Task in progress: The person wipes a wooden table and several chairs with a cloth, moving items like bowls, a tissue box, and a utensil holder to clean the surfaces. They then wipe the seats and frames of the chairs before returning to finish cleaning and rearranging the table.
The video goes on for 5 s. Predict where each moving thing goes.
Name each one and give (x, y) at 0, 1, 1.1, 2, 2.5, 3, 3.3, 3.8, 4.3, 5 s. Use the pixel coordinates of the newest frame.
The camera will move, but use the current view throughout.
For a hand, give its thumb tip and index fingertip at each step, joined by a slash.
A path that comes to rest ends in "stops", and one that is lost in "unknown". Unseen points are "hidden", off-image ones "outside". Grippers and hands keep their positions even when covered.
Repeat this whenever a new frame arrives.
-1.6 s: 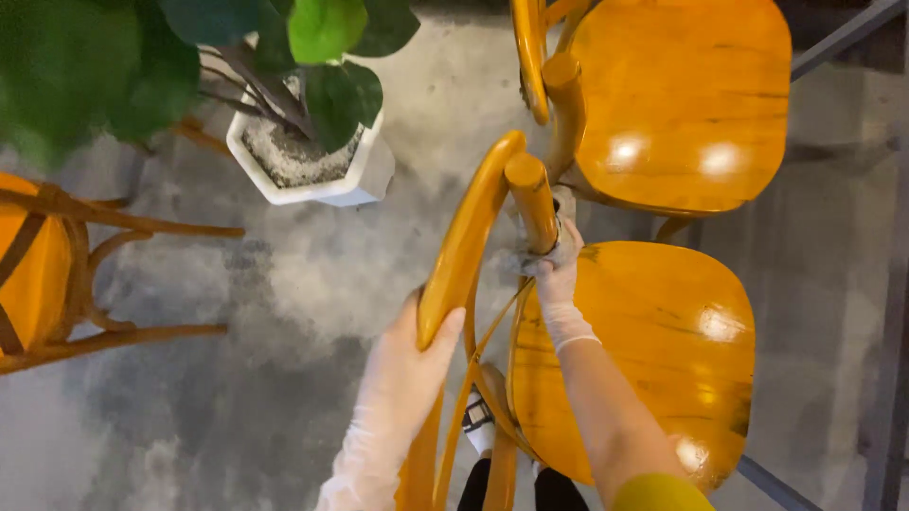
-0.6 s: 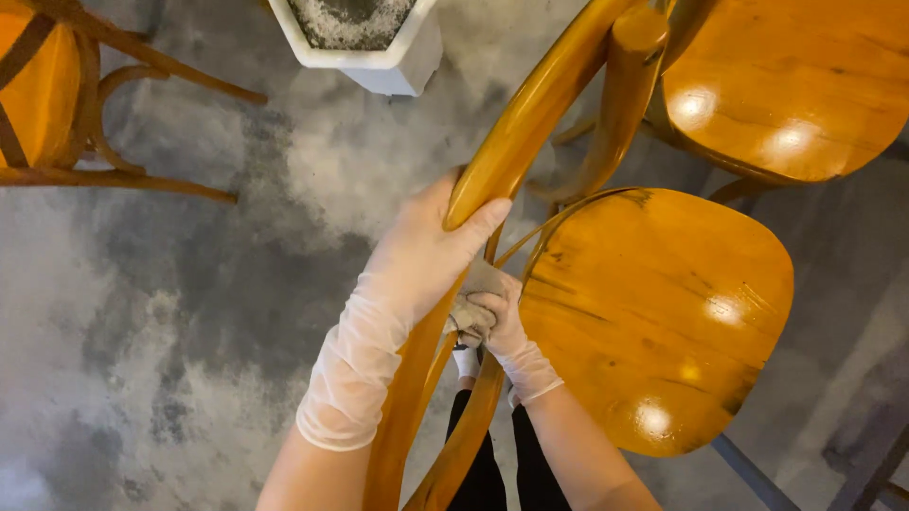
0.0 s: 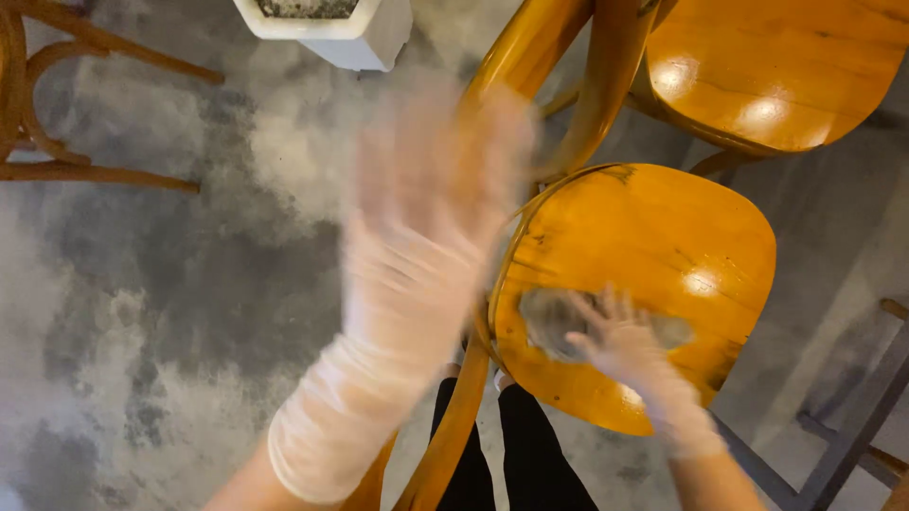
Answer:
grey cleaning cloth: (582, 325) (617, 396) (629, 352) (605, 294) (591, 430) (706, 237) (747, 272) (574, 421) (496, 370) (562, 158)
left hand: (435, 211)/(497, 112) (502, 291)/(481, 272) (502, 288)/(483, 273) (509, 324)/(535, 275) (546, 351)/(566, 261) (543, 352)/(567, 268) (551, 349)/(573, 262) (568, 336)/(576, 243) (538, 322)/(531, 229) (393, 75)/(383, 31)
right hand: (570, 341)/(572, 292) (571, 424)/(549, 385) (591, 377)/(574, 336) (576, 295)/(589, 255) (552, 436)/(587, 406) (691, 221)/(739, 207) (728, 282)/(790, 284) (591, 422)/(591, 438) (469, 379)/(442, 372) (552, 209)/(562, 167)

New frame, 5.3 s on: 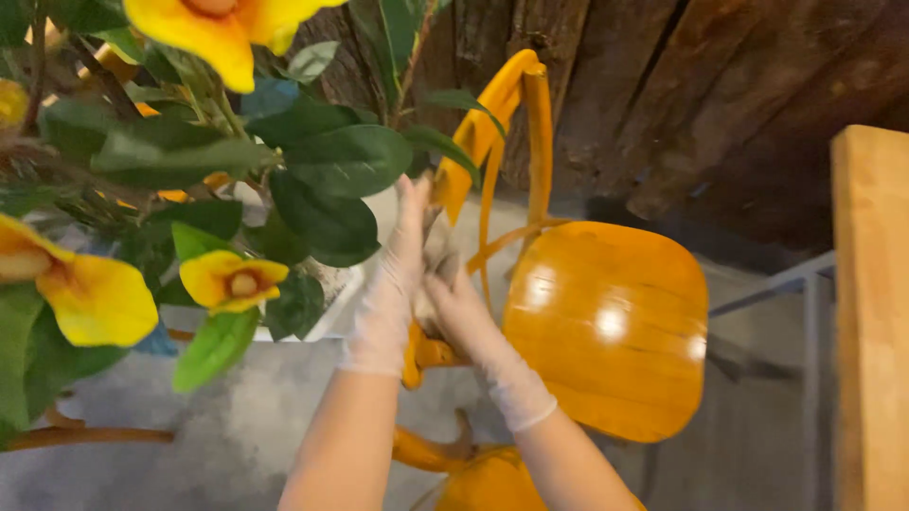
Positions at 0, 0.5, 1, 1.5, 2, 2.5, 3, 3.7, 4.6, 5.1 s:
grey cleaning cloth: (438, 270) (552, 101) (561, 61) (560, 144) (508, 165) (572, 280) (642, 338) (619, 337) (598, 285) (719, 191)
left hand: (419, 182)/(432, 178) (544, 171)/(502, 146) (586, 231)/(534, 175) (552, 210)/(517, 160) (536, 209)/(509, 160) (536, 192)/(511, 146) (654, 244)/(619, 206) (593, 329)/(552, 287) (584, 314)/(543, 277) (574, 308)/(543, 274)
right hand: (426, 278)/(438, 236) (545, 127)/(534, 113) (544, 63)/outside (571, 152)/(587, 119) (498, 199)/(488, 172) (599, 302)/(600, 271) (558, 331)/(565, 290) (578, 339)/(569, 314) (553, 286)/(544, 255) (692, 167)/(719, 138)

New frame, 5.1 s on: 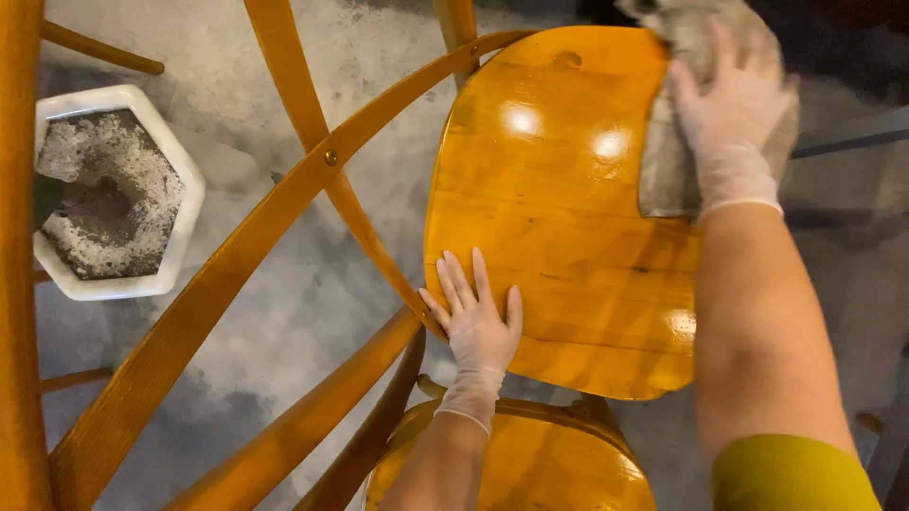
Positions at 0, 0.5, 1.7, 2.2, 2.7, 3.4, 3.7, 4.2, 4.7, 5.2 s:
grey cleaning cloth: (710, 106) (669, 296) (519, 258) (685, 164) (574, 403) outside outside outside outside outside
left hand: (513, 290)/(471, 251) (486, 278)/(447, 242) (488, 285)/(433, 245) (467, 276)/(422, 245) (400, 322)/(360, 287) outside outside outside outside outside
right hand: (676, 71)/(718, 20) (652, 291)/(713, 285) (479, 269)/(465, 227) (649, 133)/(717, 91) (589, 390)/(591, 377) outside outside outside outside outside

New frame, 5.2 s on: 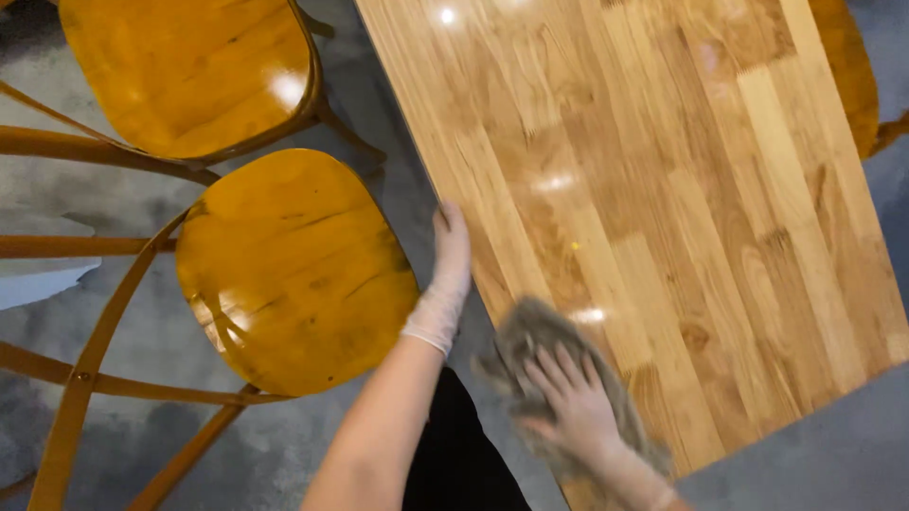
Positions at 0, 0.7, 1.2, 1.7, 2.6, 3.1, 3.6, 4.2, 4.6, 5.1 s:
grey cleaning cloth: (561, 390) (607, 319) (635, 66) (633, 316) (719, 225) (729, 175) (595, 276) (725, 204) (491, 302) (492, 79)
left hand: (451, 203)/(451, 198) (486, 267)/(472, 269) (521, 173)/(506, 185) (558, 87)/(547, 107) (496, 137)/(484, 153) (532, 165)/(507, 141) (535, 252)/(507, 218) (512, 284)/(472, 255) (454, 342)/(420, 315) (354, 391)/(315, 364)
right hand: (525, 422)/(532, 365) (577, 293)/(578, 251) (613, 10)/outside (610, 330)/(603, 291) (682, 210)/(693, 193) (738, 152)/(753, 127) (556, 282)/(546, 243) (723, 178)/(749, 158) (452, 316)/(427, 287) (472, 61)/(484, 17)

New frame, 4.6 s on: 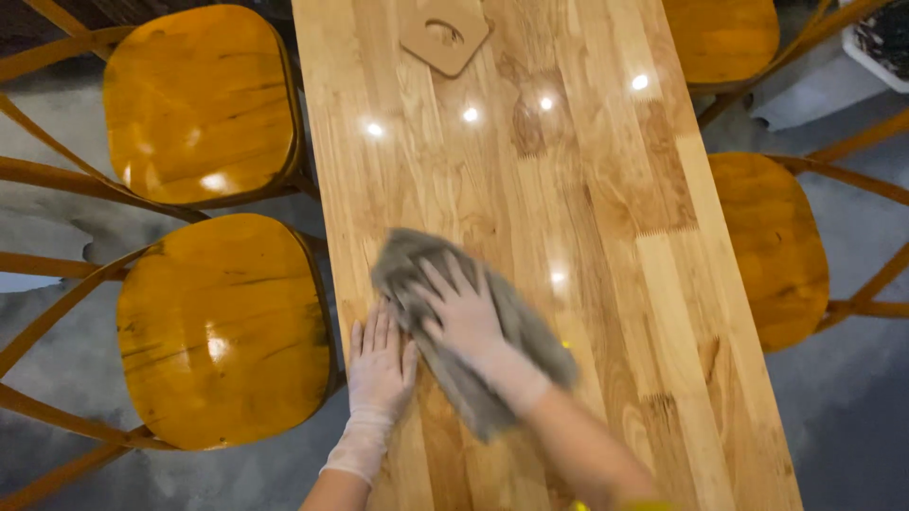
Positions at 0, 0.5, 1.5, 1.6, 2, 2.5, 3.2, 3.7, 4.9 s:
grey cleaning cloth: (469, 326) (557, 121) (648, 468) (620, 474) outside outside (663, 264) outside outside
left hand: (414, 346)/(394, 306) (301, 344)/(281, 304) (409, 390)/(389, 343) (467, 477)/(453, 419) outside outside (633, 341)/(652, 253) (645, 146)/(652, 116) (784, 224)/(786, 192)
right hand: (427, 323)/(414, 284) (543, 99)/(569, 63) (626, 444)/(695, 450) (583, 457)/(653, 455) outside outside (674, 260)/(649, 233) (699, 26)/outside outside

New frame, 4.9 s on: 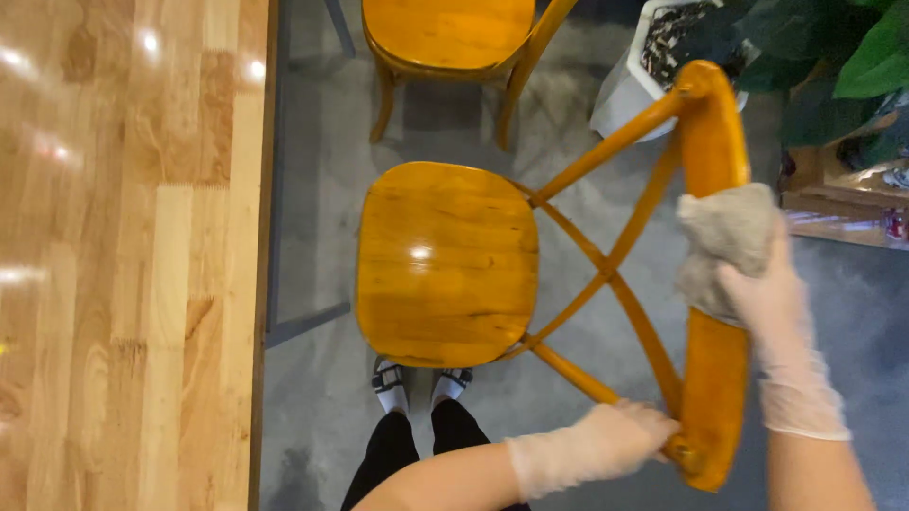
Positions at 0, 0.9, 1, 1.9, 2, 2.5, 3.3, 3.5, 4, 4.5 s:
grey cleaning cloth: (727, 248) (551, 364) (559, 338) (601, 353) (599, 278) (613, 332) (680, 318) (683, 344) (512, 381) (403, 251)
left hand: (663, 462)/(672, 434) (483, 306)/(483, 307) (492, 301)/(499, 303) (538, 267)/(518, 243) (536, 269)/(513, 242) (532, 262)/(512, 236) (544, 287)/(522, 248) (538, 333)/(516, 286) (435, 336)/(425, 318) (322, 168)/(328, 168)
right hand: (722, 270)/(782, 209) (522, 374)/(519, 341) (535, 344)/(529, 316) (583, 357)/(577, 345) (583, 281)/(581, 267) (594, 335)/(605, 314) (685, 319)/(697, 303) (689, 348)/(699, 328) (531, 350)/(526, 343) (433, 235)/(416, 230)

